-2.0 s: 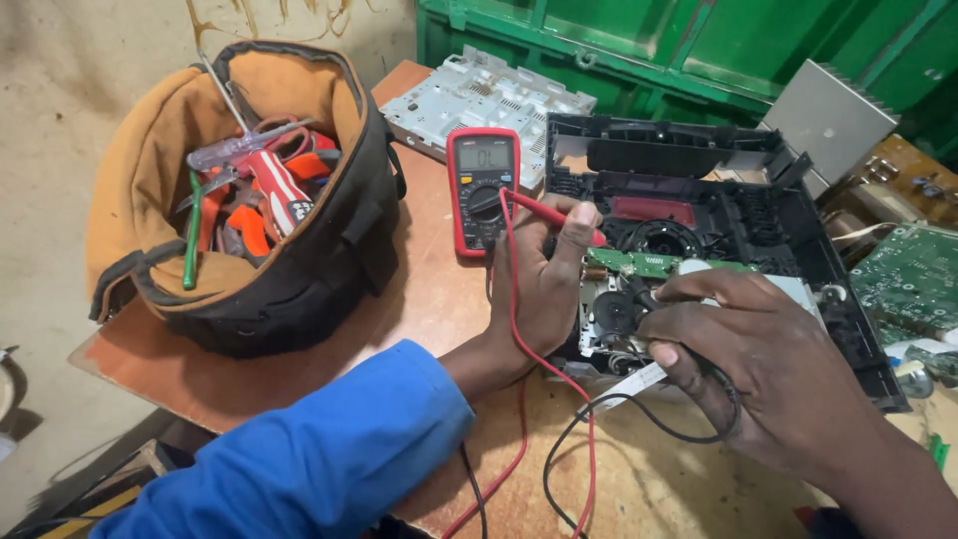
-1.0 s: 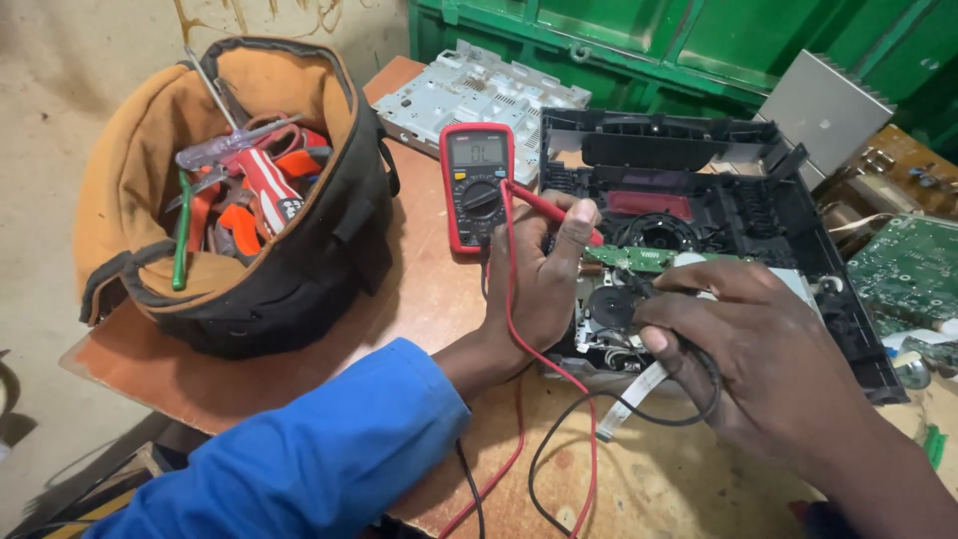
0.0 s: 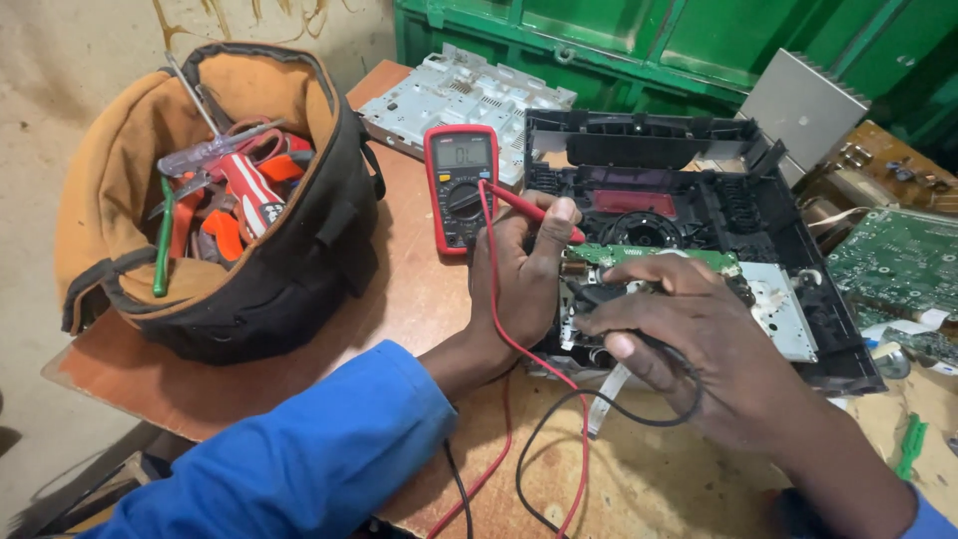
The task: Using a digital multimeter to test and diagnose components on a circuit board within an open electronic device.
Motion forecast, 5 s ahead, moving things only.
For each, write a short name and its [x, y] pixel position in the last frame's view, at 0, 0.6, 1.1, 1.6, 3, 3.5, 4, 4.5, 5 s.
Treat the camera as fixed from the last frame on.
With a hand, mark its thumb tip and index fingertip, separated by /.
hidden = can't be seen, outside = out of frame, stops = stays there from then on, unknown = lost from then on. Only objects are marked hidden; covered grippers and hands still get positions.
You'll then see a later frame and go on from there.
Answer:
black multimeter probe: [591, 299] [629, 281] [600, 294] [680, 310] [832, 302] [810, 300] [809, 312] [668, 360] [647, 361]
right hand: [621, 340]/[581, 328] [642, 322]/[622, 308] [628, 331]/[592, 325] [649, 306]/[627, 307] [792, 291]/[760, 293] [777, 287]/[745, 294] [768, 298]/[735, 310] [615, 354]/[609, 335] [631, 352]/[608, 357]

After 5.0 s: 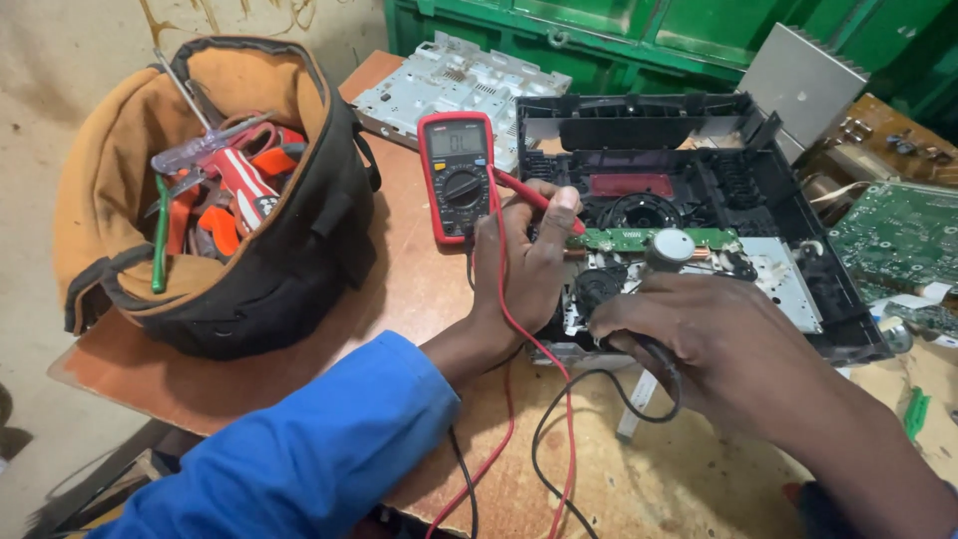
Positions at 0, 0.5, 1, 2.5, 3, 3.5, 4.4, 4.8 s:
red multimeter probe: [537, 201] [540, 200] [549, 195] [588, 249] [600, 253] stops
black multimeter probe: [644, 343] [644, 310] [685, 292] [704, 325] [738, 361] [753, 348] [734, 386] [715, 390]
left hand: [569, 191]/[574, 219] [571, 193]/[576, 219] [580, 189]/[586, 219] [614, 249]/[615, 258] [625, 256]/[619, 258] stops
right hand: [627, 335]/[604, 340] [625, 332]/[623, 331] [658, 327]/[688, 314] [738, 377]/[733, 387] [745, 515]/[729, 403] [739, 383]/[766, 395] [754, 423]/[730, 420] [726, 448]/[706, 415]

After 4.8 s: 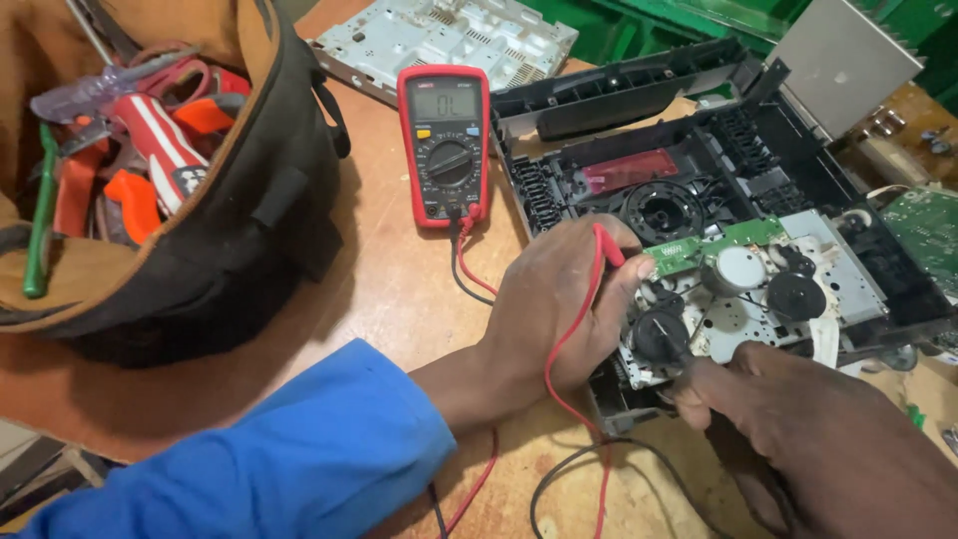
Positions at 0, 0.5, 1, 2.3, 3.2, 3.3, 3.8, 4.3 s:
red multimeter probe: [611, 249] [609, 254] [595, 230] [719, 435] [737, 525] outside [719, 515] [768, 499]
black multimeter probe: [711, 401] [817, 344] [848, 381] [881, 393] [858, 414] [857, 426] [894, 429] [921, 434]
open black cassette deck unit: [695, 232] [689, 231] [692, 223] [766, 242] stops
thin cable with small white connector: hidden [720, 439] [740, 465] [761, 449] [747, 476] [752, 477] [790, 444] [788, 449]
left hand: [645, 258]/[632, 261] [636, 262]/[629, 259] [630, 241]/[623, 239] [764, 482]/[748, 444] [772, 475]/[753, 453] [774, 501]/[763, 465] [768, 502]/[789, 464] outside/[806, 489]
right hand: [718, 465]/[699, 428] [762, 385]/[806, 387] [767, 450]/[831, 428] [792, 443]/[859, 427] [735, 449]/[814, 435] [745, 458]/[818, 448] [795, 438]/[855, 444] [819, 452]/[861, 444]

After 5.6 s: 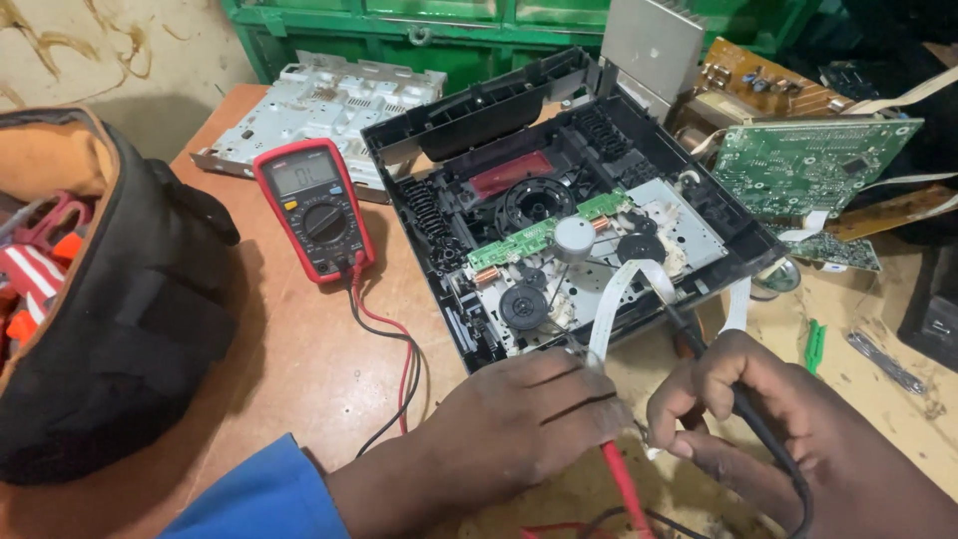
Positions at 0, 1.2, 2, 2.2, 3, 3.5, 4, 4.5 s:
red multimeter probe: [615, 464] [583, 457] [571, 444] [573, 446] [572, 458] [574, 455] stops
black multimeter probe: [733, 392] [661, 409] [666, 414] [667, 415] [664, 413] [685, 415] [706, 384] [682, 384]
thin cable with small white connector: [653, 448] [610, 430] [608, 421] stops
left hand: [597, 423]/[625, 412] [594, 484]/[598, 454] [600, 481]/[595, 437] [599, 486]/[595, 438] [593, 480]/[592, 434] [600, 454]/[588, 438] [593, 443]/[590, 439] [600, 455]/[592, 430]
right hand: [689, 423]/[712, 427] [624, 429]/[628, 438] [627, 426]/[655, 441] [631, 426]/[658, 440] [631, 422]/[652, 440] [675, 425]/[631, 384] [679, 411]/[656, 412] [656, 401]/[640, 398]

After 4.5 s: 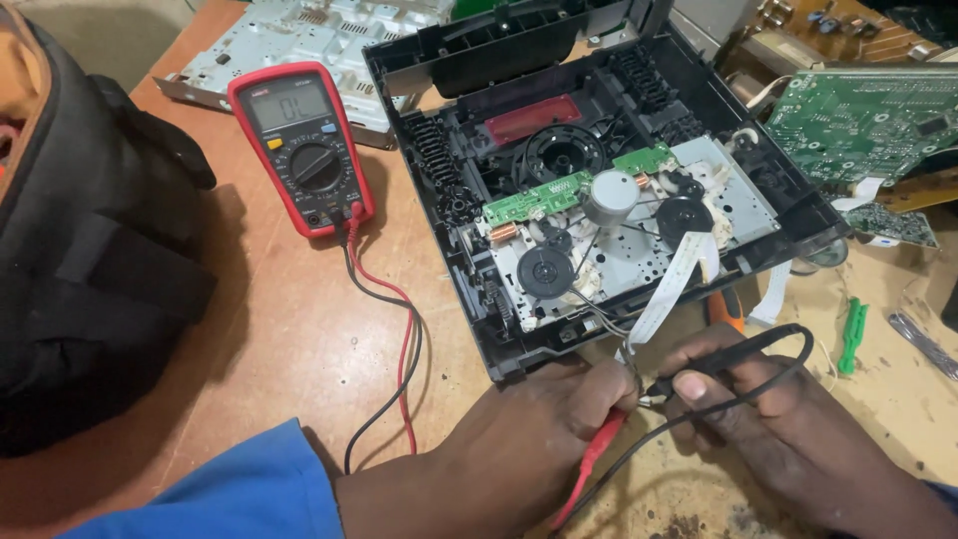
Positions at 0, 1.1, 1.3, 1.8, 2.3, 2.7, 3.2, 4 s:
red multimeter probe: [605, 436] [608, 416] [608, 413] [604, 401] [608, 405] [612, 406] [616, 412] [610, 419]
black multimeter probe: [714, 362] [710, 373] [711, 371] [711, 371] [708, 378] [704, 377] [703, 381] [704, 392]
left hand: [632, 440]/[620, 412] [634, 428]/[612, 398] [635, 426]/[612, 397] [635, 412]/[609, 405] [638, 424]/[612, 406] [645, 428]/[621, 403] [649, 436]/[627, 400] [629, 438]/[625, 402]
right hand: [685, 380]/[664, 375] [663, 393]/[657, 388] [668, 397]/[662, 385] [667, 394]/[660, 383] [661, 396]/[654, 401] [657, 393]/[653, 402] [677, 409]/[656, 402] [667, 402]/[664, 404]

